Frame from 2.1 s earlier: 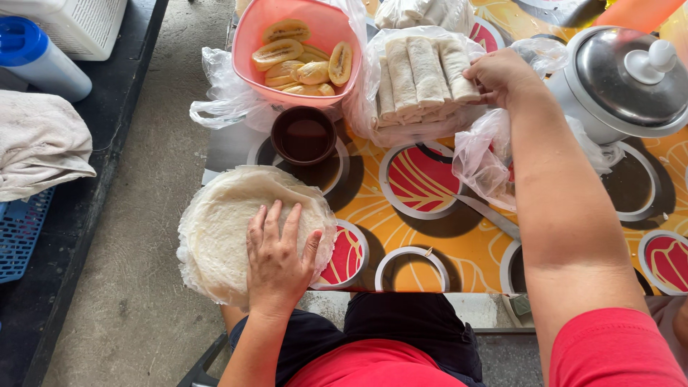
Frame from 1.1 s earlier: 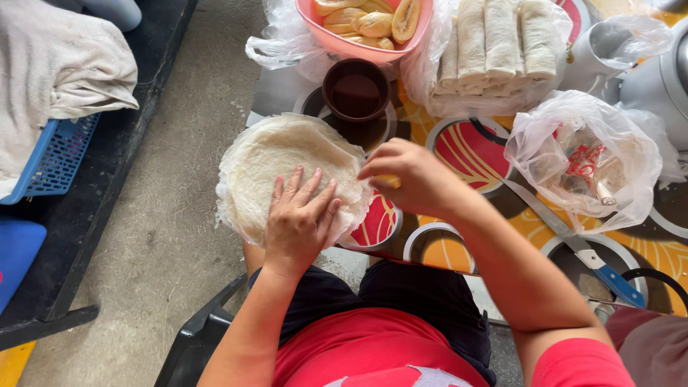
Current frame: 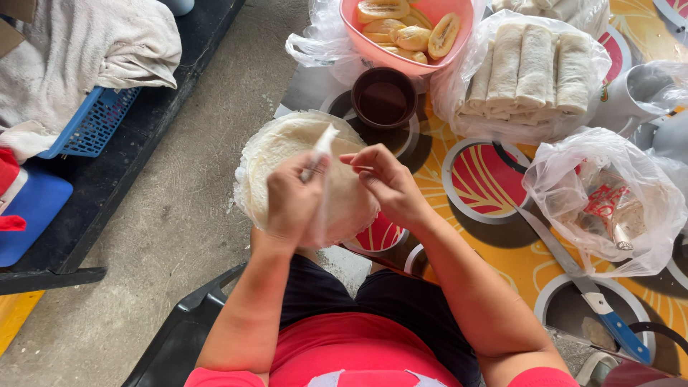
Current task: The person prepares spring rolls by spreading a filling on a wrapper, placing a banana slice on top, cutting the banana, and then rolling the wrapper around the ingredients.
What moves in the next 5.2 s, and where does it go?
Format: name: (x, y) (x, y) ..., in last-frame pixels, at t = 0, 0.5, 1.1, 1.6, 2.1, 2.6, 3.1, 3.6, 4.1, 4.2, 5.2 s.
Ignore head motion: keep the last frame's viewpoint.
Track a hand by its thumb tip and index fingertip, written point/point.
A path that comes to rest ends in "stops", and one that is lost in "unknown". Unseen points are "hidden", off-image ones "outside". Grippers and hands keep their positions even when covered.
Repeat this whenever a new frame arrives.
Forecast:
thin translucent round wrapper: (328, 188) (237, 191) (522, 146) (471, 194) (468, 196) (469, 184) stops
white round wrapper: hidden hidden hidden hidden hidden (336, 165) (326, 175) (327, 170) (329, 164) (327, 174) (240, 169)
folded cream wrapper: hidden hidden hidden hidden hidden (327, 159) (327, 159) (327, 164) (321, 154) (320, 154) (443, 234)
left hand: (326, 159)/(324, 154) (184, 169)/(223, 144) (443, 136)/(447, 127) (422, 170)/(430, 165) (423, 177)/(434, 168) (389, 190)/(384, 164) (291, 173)/(249, 150) (280, 166)/(278, 165) (354, 223)/(356, 217) (355, 233)/(358, 208) (214, 141)/(203, 141)
right hand: (361, 174)/(353, 164) (349, 200)/(348, 151) (574, 171)/(580, 161) (471, 265)/(473, 245) (523, 206)/(539, 183) (513, 233)/(522, 220) (401, 185)/(402, 177) (379, 164)/(389, 164) (385, 197)/(361, 162) (372, 197)/(356, 187) (446, 230)/(440, 212)

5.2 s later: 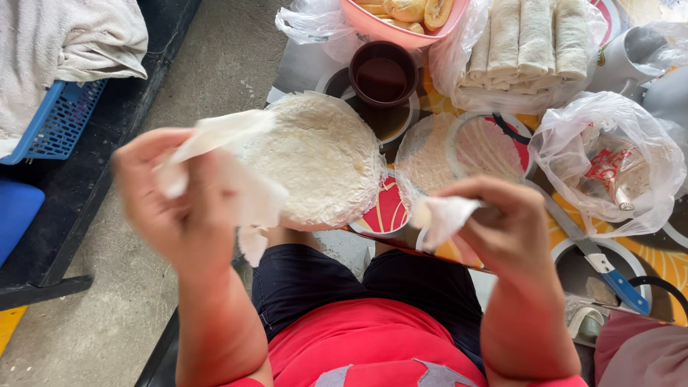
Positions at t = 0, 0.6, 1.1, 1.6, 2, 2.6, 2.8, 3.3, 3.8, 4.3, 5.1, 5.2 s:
white round wrapper: (234, 172) (368, 207) (543, 239) (672, 258) (575, 246) (465, 202) (468, 211) (492, 212) stops
folded cream wrapper: (443, 218) (329, 144) stops
white translucent plastic bag: (606, 161) (606, 161) (606, 161) (606, 161) (606, 161) (606, 161) (606, 161) (606, 161) (611, 159) (627, 153) (606, 156) (603, 156)
clear sugar packet with red print: (613, 170) (613, 170) (613, 170) (613, 170) (613, 170) (613, 170) (613, 170) (613, 170) (623, 176) (639, 157) (623, 159) (619, 159)
metal spoon: (622, 197) (622, 197) (622, 197) (622, 197) (622, 197) (622, 197) (622, 197) (622, 197) (662, 179) outside (669, 175) (669, 172)
left hand: (202, 143)/(189, 144) (357, 233)/(349, 182) (481, 271)/(493, 239) (361, 96)/(347, 66) (353, 64)/(323, 44) (425, 205)/(420, 161) (422, 200)/(426, 172) (471, 199)/(470, 174) (615, 174)/(641, 142) (664, 153)/(659, 135) (614, 181)/(622, 135) (610, 183)/(615, 133)
right hand: (451, 215)/(444, 197) (384, 215)/(379, 204) (588, 212)/(561, 189) (686, 267)/(687, 244) (603, 246)/(585, 236) (503, 225)/(512, 200) (501, 242)/(503, 222) (656, 202)/(667, 209) (687, 194)/outside outside outside outside

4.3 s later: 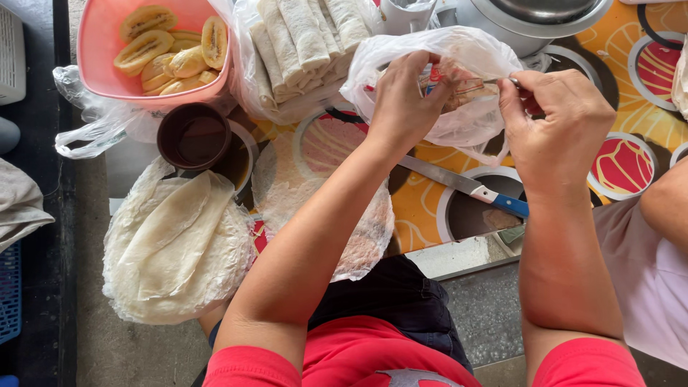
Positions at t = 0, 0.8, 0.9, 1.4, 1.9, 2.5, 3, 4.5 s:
white translucent plastic bag: (435, 88) (434, 92) (434, 93) (428, 101) (433, 83) (418, 86) (410, 94) (456, 55)
clear sugar packet with red print: (449, 84) (452, 84) (452, 85) (447, 99) (454, 71) (438, 61) (260, 145) (405, 87)
metal spoon: (484, 84) (479, 88) (477, 87) (473, 101) (466, 85) (479, 98) (290, 203) (402, 108)
left hand: (451, 79)/(439, 64) (448, 114)/(429, 69) (449, 117)/(425, 70) (447, 115)/(430, 77) (451, 100)/(436, 62) (423, 97)/(413, 66) (280, 174)/(246, 148) (369, 117)/(360, 59)
right hand: (507, 90)/(511, 82) (497, 92)/(502, 97) (496, 90)/(497, 90) (489, 89)/(488, 98) (473, 84)/(476, 85) (486, 100)/(494, 90) (386, 157)/(453, 79) (397, 111)/(406, 97)

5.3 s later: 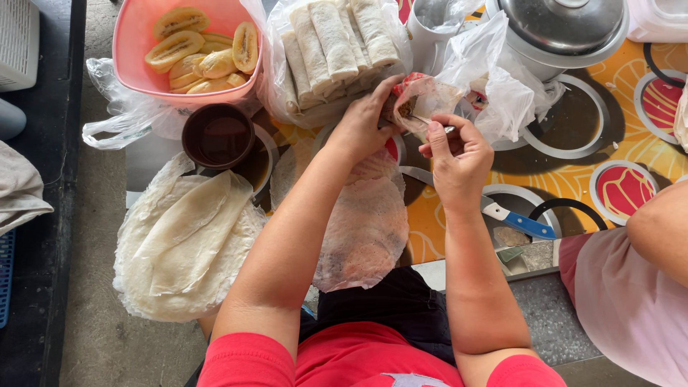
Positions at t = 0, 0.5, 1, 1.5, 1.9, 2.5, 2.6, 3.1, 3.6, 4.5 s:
clear sugar packet with red print: (425, 102) (419, 94) (429, 103) (419, 107) (409, 103) (409, 109) stops
metal spoon: (428, 121) (431, 116) (441, 121) (437, 128) (436, 125) (450, 130) (452, 138) (374, 216) (373, 218) (376, 237)
left hand: (400, 132)/(401, 73) (399, 127)/(394, 63) (402, 103)/(403, 85) (393, 110)/(404, 99) (394, 105)/(411, 76) (352, 96)/(360, 106) (312, 108)/(321, 121) (262, 278)/(244, 253) (317, 287)/(327, 266) (319, 284)/(325, 265)
right hand: (431, 124)/(431, 121) (459, 126)/(451, 125) (467, 132)/(462, 129) (461, 140)/(456, 138) (462, 139)/(458, 136) (484, 154)/(480, 149) (486, 164)/(485, 158) (409, 214)/(401, 205) (413, 225)/(406, 220) (423, 244)/(416, 239)

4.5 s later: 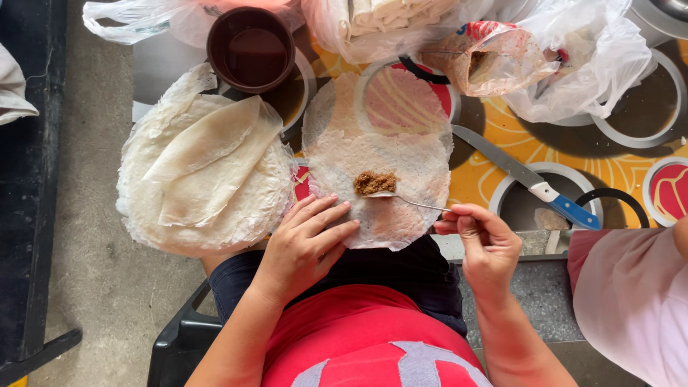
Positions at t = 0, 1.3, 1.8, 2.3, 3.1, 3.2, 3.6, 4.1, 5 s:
metal spoon: (406, 200) (508, 78) (542, 115) (454, 189) (488, 108) stops
left hand: (344, 242)/(355, 222) (345, 243)/(353, 227) (344, 239)/(352, 226) (342, 242)/(346, 229) (273, 141)/(268, 122) (225, 28)/(218, 13) outside outside outside
right hand: (462, 217)/(455, 210) (537, 77)/(535, 70) (605, 142)/(591, 142) (508, 211)/(503, 207) (491, 122)/(526, 115) (485, 135)/(520, 127) (473, 153)/(471, 151) (472, 155)/(469, 157) (476, 154)/(474, 157)

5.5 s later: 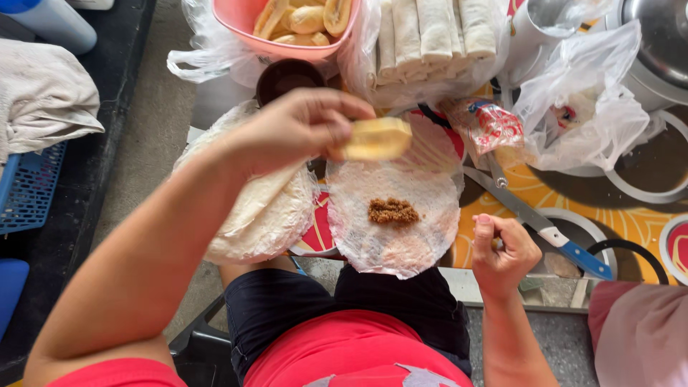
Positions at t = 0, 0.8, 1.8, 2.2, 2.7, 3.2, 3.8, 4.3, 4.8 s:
long banana slice: (374, 140) (379, 210) (382, 213) (386, 214) (396, 211) (389, 207) stops
small banana piece: (320, 40) (320, 40) (320, 40) (320, 40) (320, 40) (320, 40) (321, 43) (390, 82) (422, 208)
blue-handled knife: (543, 228) (543, 228) (564, 270) (494, 231) (460, 177) (465, 174) (473, 166) (468, 160) (471, 173)
left hand: (347, 134)/(367, 118) (359, 205)/(370, 193) (354, 221)/(364, 192) (365, 218)/(368, 201) (392, 231)/(394, 196) (364, 109)/(360, 97) (317, 36)/(323, 22) (374, 79)/(380, 58) (406, 210)/(425, 207)
right hand: (485, 214)/(482, 220) (489, 214)/(484, 221) (567, 274)/(567, 253) (502, 246)/(500, 229) (469, 205)/(475, 177) (469, 192)/(476, 168) (476, 187)/(485, 163) (478, 183)/(484, 158) (473, 210)/(475, 191)

